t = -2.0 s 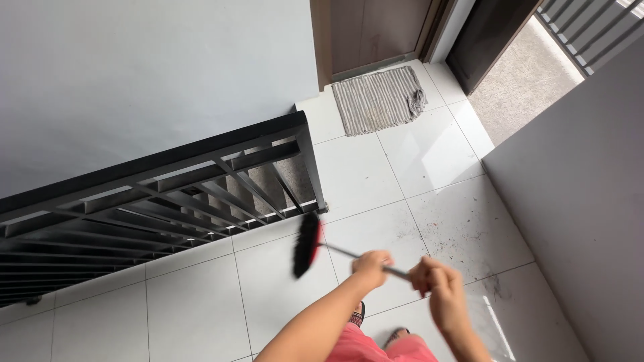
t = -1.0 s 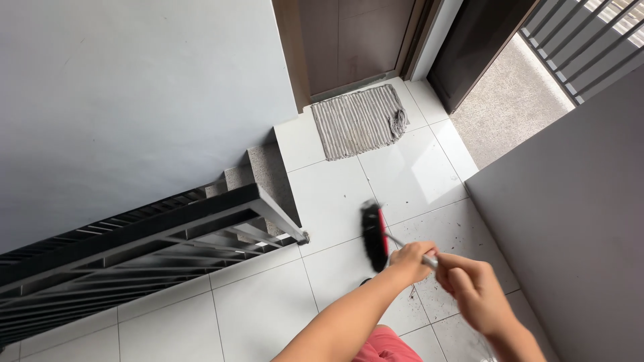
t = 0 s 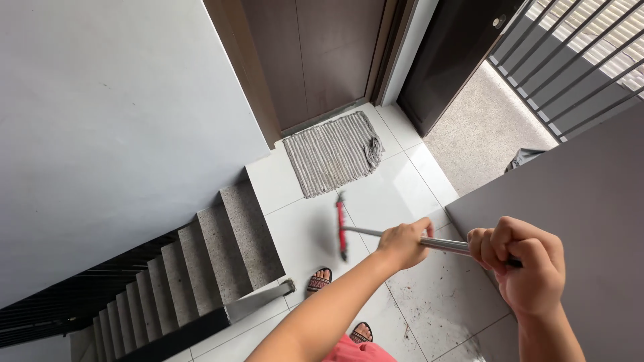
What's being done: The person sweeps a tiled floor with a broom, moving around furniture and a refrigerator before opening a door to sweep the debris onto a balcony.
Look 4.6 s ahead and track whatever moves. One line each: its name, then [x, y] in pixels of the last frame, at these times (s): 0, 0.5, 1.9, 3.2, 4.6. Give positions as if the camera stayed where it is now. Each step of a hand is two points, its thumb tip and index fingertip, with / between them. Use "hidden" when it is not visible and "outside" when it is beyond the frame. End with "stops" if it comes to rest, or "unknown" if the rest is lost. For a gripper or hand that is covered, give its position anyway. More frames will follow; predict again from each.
red and black broom with metal handle: [374, 233] [359, 204] [305, 209] [519, 121] [511, 73]
dark door with frosted glass panel: [455, 55] [455, 55] [455, 55] [455, 55] outside
left hand: [420, 244]/[425, 239] [387, 222]/[388, 223] [357, 209]/[360, 208] [488, 148]/[514, 141] [507, 39]/[523, 32]
right hand: [503, 247]/[503, 261] [379, 217]/[382, 230] [420, 150]/[421, 162] [585, 84]/[569, 89] [551, 70]/[545, 71]

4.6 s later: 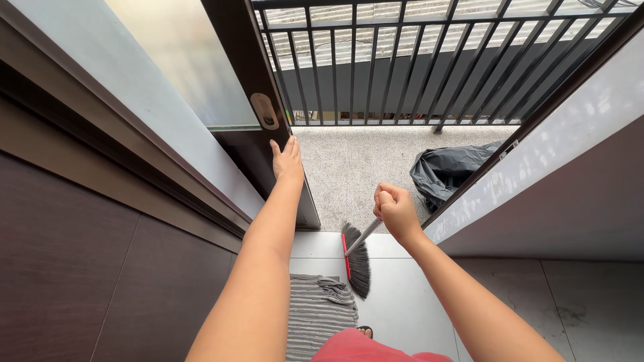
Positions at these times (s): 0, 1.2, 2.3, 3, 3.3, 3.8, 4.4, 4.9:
red and black broom with metal handle: [364, 235] [373, 213] [380, 269] [449, 270] [498, 277] outside outside outside
dark door with frosted glass panel: [233, 131] [200, 114] [200, 114] [200, 114] [200, 114] [200, 114] hidden hidden
left hand: [296, 163]/[297, 145] [378, 262]/[374, 210] [385, 272]/[383, 267] [438, 266]/[448, 262] [504, 305]/[501, 296] outside outside outside
right hand: [381, 197]/[381, 207] [451, 166]/[449, 174] [403, 240]/[401, 250] [490, 247]/[486, 259] outside outside outside outside

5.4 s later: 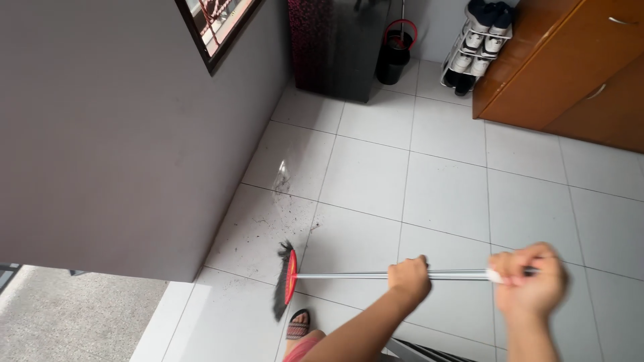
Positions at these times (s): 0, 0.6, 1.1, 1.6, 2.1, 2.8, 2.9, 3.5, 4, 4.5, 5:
red and black broom with metal handle: [372, 276] [365, 204] [373, 146] [330, 122] [380, 62] [350, 24] [343, 21] outside [299, 2] [273, 60] [267, 76]
left hand: [422, 274]/[424, 272] [407, 219]/[414, 212] [415, 148]/[416, 149] [366, 126]/[370, 124] [408, 76]/[413, 72] [375, 7]/[377, 3] [368, 18]/[370, 18] outside outside [298, 57]/[297, 53] [279, 41]/[276, 45]
right hand: [538, 263]/[530, 270] [449, 185]/[439, 193] [434, 121]/[427, 131] [407, 55]/[404, 63] [422, 14]/[417, 22] outside outside outside outside outside outside

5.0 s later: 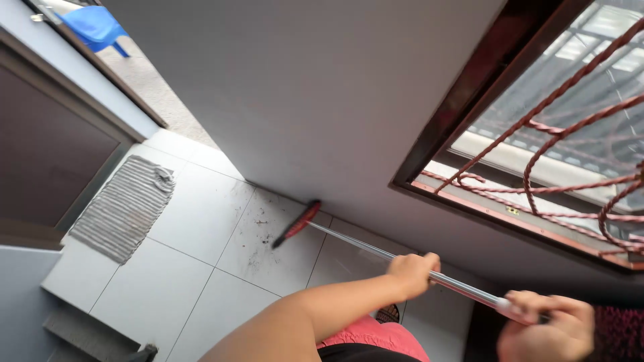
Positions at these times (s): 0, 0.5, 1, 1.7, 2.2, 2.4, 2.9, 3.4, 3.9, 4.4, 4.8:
red and black broom with metal handle: [377, 251] [342, 251] [349, 263] [489, 307] [322, 245] [290, 238] [274, 296] [228, 274] [250, 332] [231, 259] [216, 248]
left hand: [435, 278]/[431, 271] [380, 262]/[386, 258] [415, 233]/[415, 232] [485, 316]/[489, 315] [368, 252]/[366, 254] [339, 220]/[337, 228] [289, 291]/[289, 287] [257, 223]/[263, 221] [277, 270]/[279, 266] [255, 198]/[262, 200] [245, 195]/[251, 197]
right hand: [553, 312]/[546, 313] [439, 270]/[430, 268] [547, 169]/[531, 195] [528, 324]/[510, 322] [418, 266]/[414, 274] [379, 216]/[375, 221] [243, 228]/[257, 254] [206, 222]/[246, 226] [235, 225]/[265, 234] [203, 115]/[231, 135] [191, 202]/[222, 207]

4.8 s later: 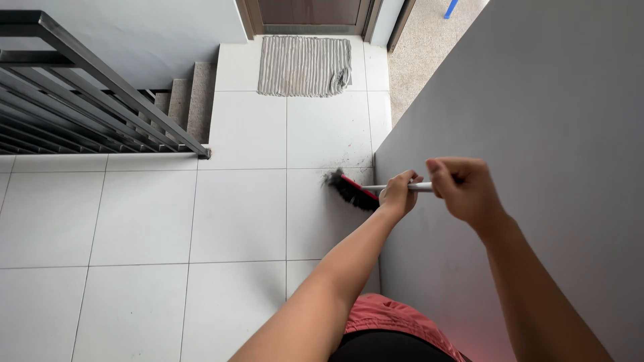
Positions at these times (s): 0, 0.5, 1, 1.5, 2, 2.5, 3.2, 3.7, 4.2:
red and black broom with metal handle: [375, 188] [376, 223] [399, 171] [366, 151] [337, 85] [287, 121] [253, 91] [342, 31] [292, 32]
left hand: [421, 181]/[420, 185] [421, 198]/[422, 199] [446, 171]/[442, 177] [415, 169]/[416, 171] [402, 92]/[405, 91] [333, 136]/[339, 136] [310, 104]/[313, 103] [380, 68]/[383, 66] [334, 67]/[337, 70]
right hand: [438, 160]/[447, 188] [453, 150]/[471, 180] [515, 160]/[526, 197] [441, 138]/[451, 166] [562, 49]/[542, 89] [342, 62]/[351, 88] [354, 25]/[353, 53] outside/[375, 9] outside/[356, 12]

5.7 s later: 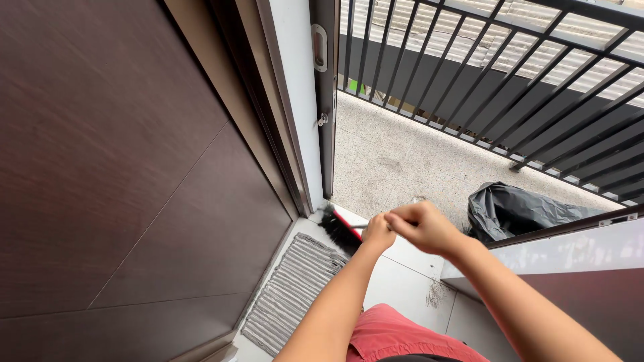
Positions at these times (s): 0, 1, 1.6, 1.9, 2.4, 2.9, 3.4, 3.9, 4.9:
red and black broom with metal handle: [360, 227] [529, 254] outside [557, 303] [560, 295] [545, 248] [501, 235] [552, 277] [525, 262]
left hand: [400, 221]/[399, 221] [575, 292]/[555, 287] outside [526, 338]/[531, 341] [559, 359]/[540, 356] [537, 317]/[518, 307] [470, 281]/[475, 292] [566, 353]/[570, 360] [494, 311]/[497, 323]
right hand: [392, 219]/[403, 229] outside outside outside/[583, 352] outside/[616, 358] outside/[622, 343] [565, 318]/[556, 305] outside outside/[605, 336]

